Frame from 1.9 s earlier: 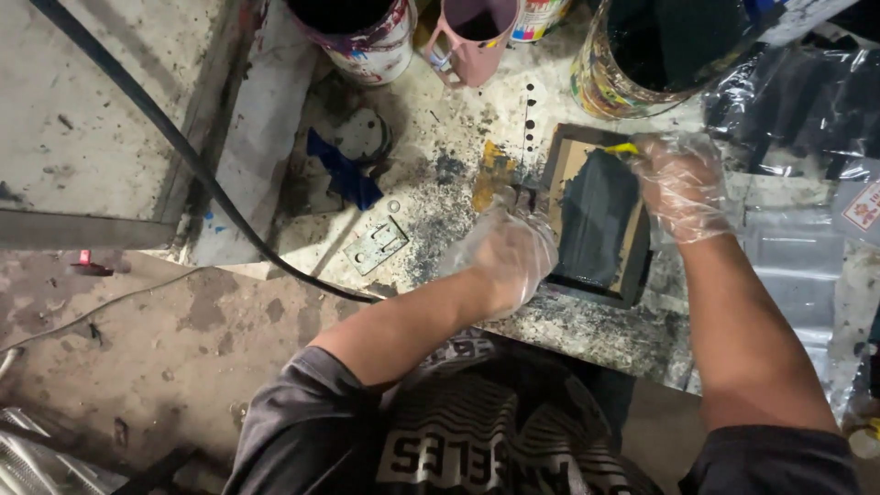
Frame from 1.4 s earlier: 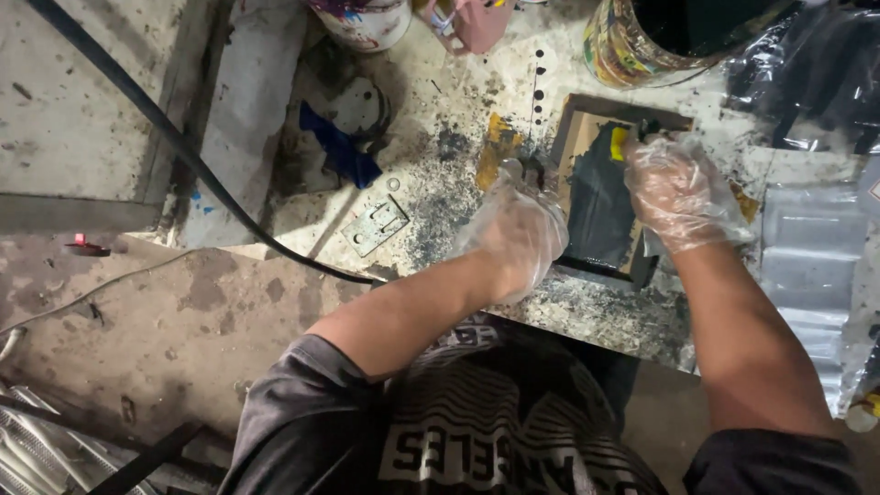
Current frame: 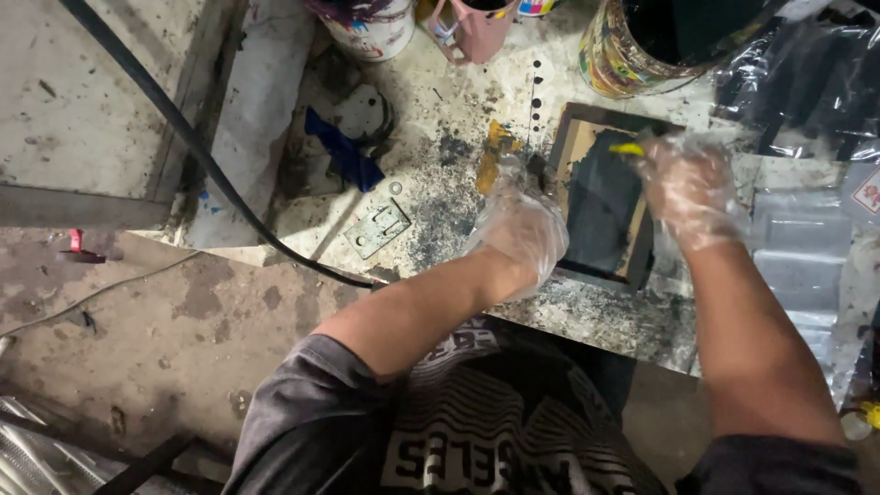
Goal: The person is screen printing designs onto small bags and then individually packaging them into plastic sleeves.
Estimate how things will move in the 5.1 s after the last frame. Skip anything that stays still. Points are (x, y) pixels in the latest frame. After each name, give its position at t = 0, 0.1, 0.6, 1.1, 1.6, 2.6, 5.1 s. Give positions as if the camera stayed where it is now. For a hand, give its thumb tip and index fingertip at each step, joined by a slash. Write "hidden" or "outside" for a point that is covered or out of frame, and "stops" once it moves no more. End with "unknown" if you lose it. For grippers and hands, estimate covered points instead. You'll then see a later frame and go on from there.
wooden screen printing frame: (609, 197) (608, 197) (607, 193) (608, 193) (611, 195) (611, 196) (627, 217)
yellow squeegee: (628, 150) (623, 135) (614, 163) (599, 236) (597, 276) (623, 170) (684, 328)
left hand: (520, 239)/(522, 256) (518, 255)/(509, 262) (516, 239)/(523, 255) (531, 251)/(532, 240) (520, 240)/(522, 258) (523, 239)/(522, 256) (547, 243)/(556, 228)
right hand: (719, 209)/(694, 151) (692, 145)/(686, 146) (639, 146)/(633, 173) (690, 260)/(647, 244) (708, 316)/(642, 268) (702, 205)/(674, 161) (741, 385)/(736, 316)

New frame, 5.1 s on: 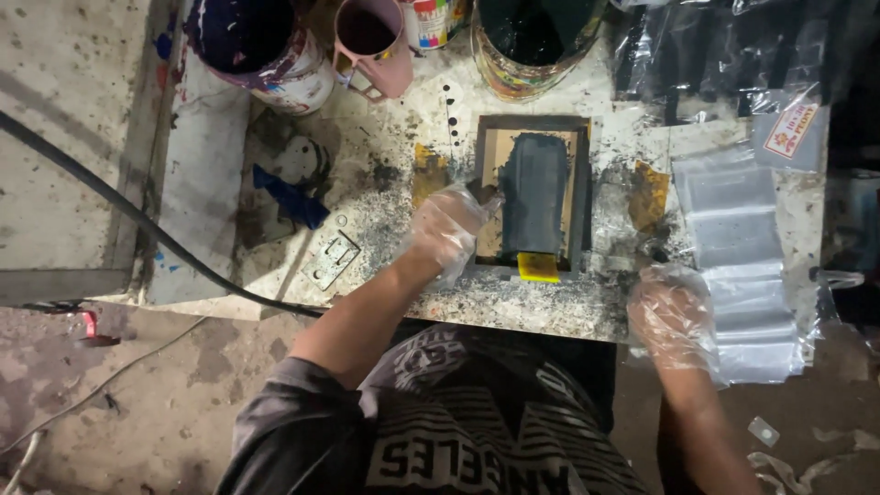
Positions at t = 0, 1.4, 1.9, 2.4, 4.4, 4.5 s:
wooden screen printing frame: (532, 197) (518, 197) (457, 193) (460, 194) (465, 181) (464, 182)
yellow squeegee: (538, 265) (538, 265) (538, 265) (538, 265) (389, 277) (365, 290)
left hand: (467, 234)/(472, 219) (444, 220)/(443, 212) (389, 217)/(396, 220) (401, 216)/(405, 233) (355, 210)/(400, 178) (359, 219)/(388, 191)
right hand: (687, 338)/(666, 272) (667, 284)/(680, 295) (660, 273)/(669, 287) (677, 271)/(683, 281) (493, 287)/(469, 259) (528, 246)/(460, 243)

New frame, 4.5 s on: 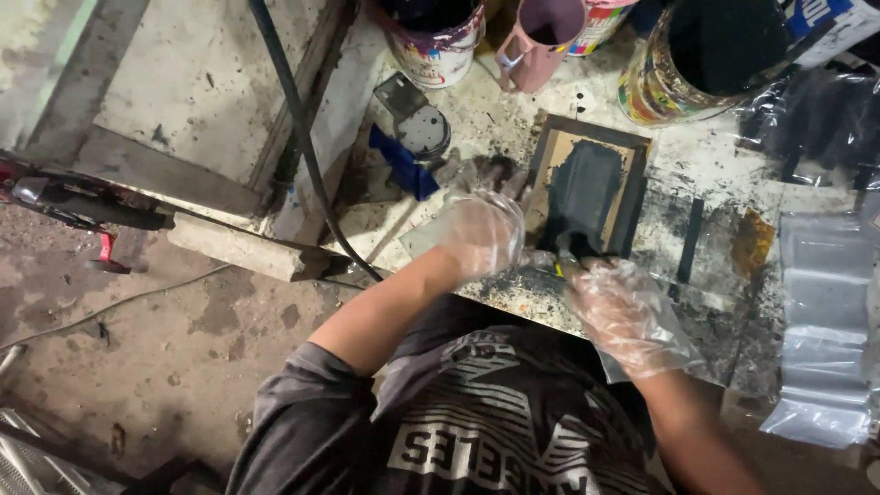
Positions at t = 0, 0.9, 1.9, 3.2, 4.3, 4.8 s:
yellow squeegee: (562, 268) (599, 151) (574, 226) (579, 161) (565, 246) (597, 163)
left hand: (462, 204)/(510, 182) (477, 204)/(505, 202) (494, 236)/(501, 244) (498, 235)/(503, 237) (502, 243)/(520, 225) (470, 187)/(514, 203)
right hand: (660, 264)/(586, 247) (668, 141)/(628, 142) (628, 233)/(596, 236) (641, 173)/(620, 171) (675, 288)/(619, 245) (649, 171)/(621, 160)

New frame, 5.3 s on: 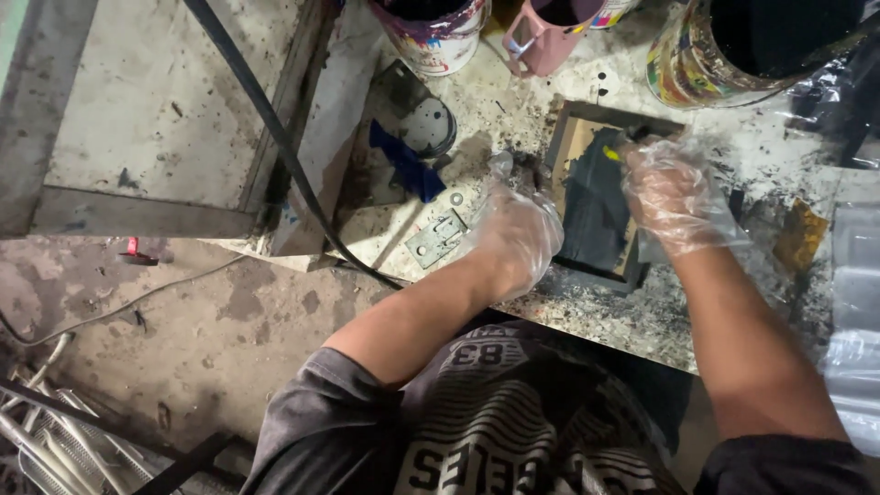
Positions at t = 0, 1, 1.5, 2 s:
yellow squeegee: (613, 153) (586, 269) (615, 184) (599, 160)
right hand: (684, 156)/(626, 149) (650, 277)/(602, 266) (717, 219)/(665, 178) (670, 160)/(609, 147)

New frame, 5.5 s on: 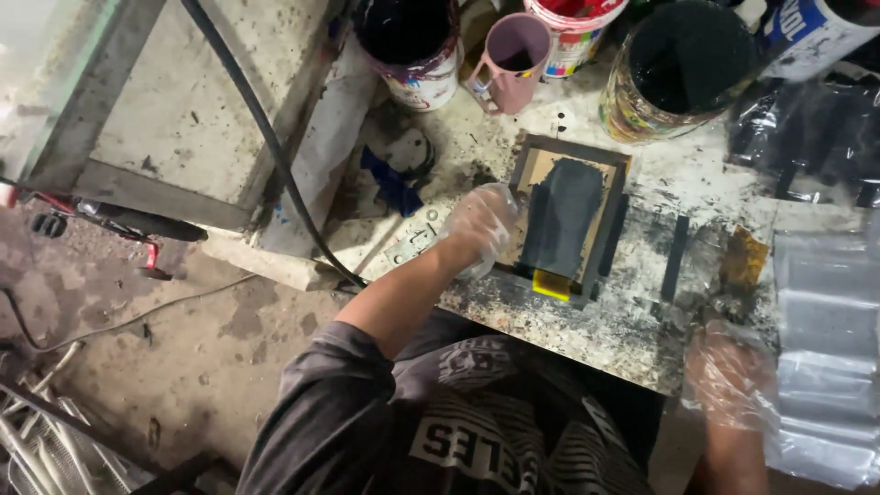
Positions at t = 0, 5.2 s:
wooden screen printing frame: (564, 217) (437, 183)
left hand: (503, 222)/(507, 224) (663, 180)/(721, 173)

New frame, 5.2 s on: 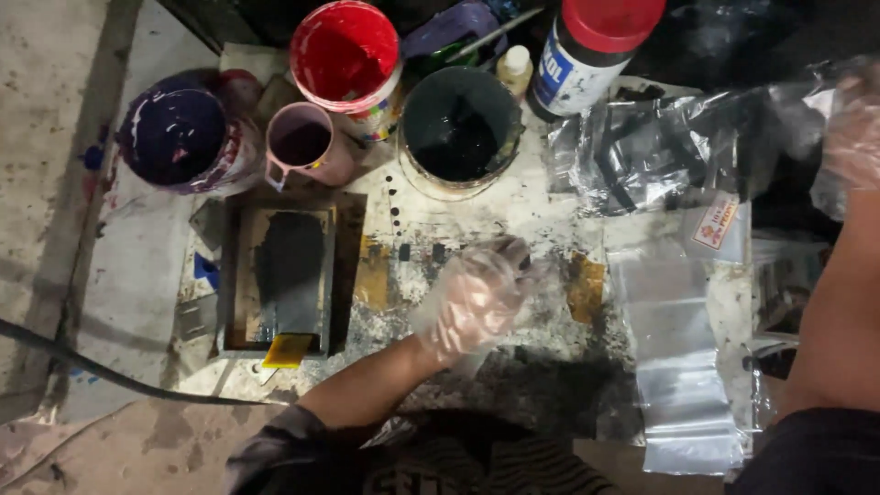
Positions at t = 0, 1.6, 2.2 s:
left hand: (470, 254)/(516, 239) (488, 304)/(505, 288) (521, 313)/(578, 309)

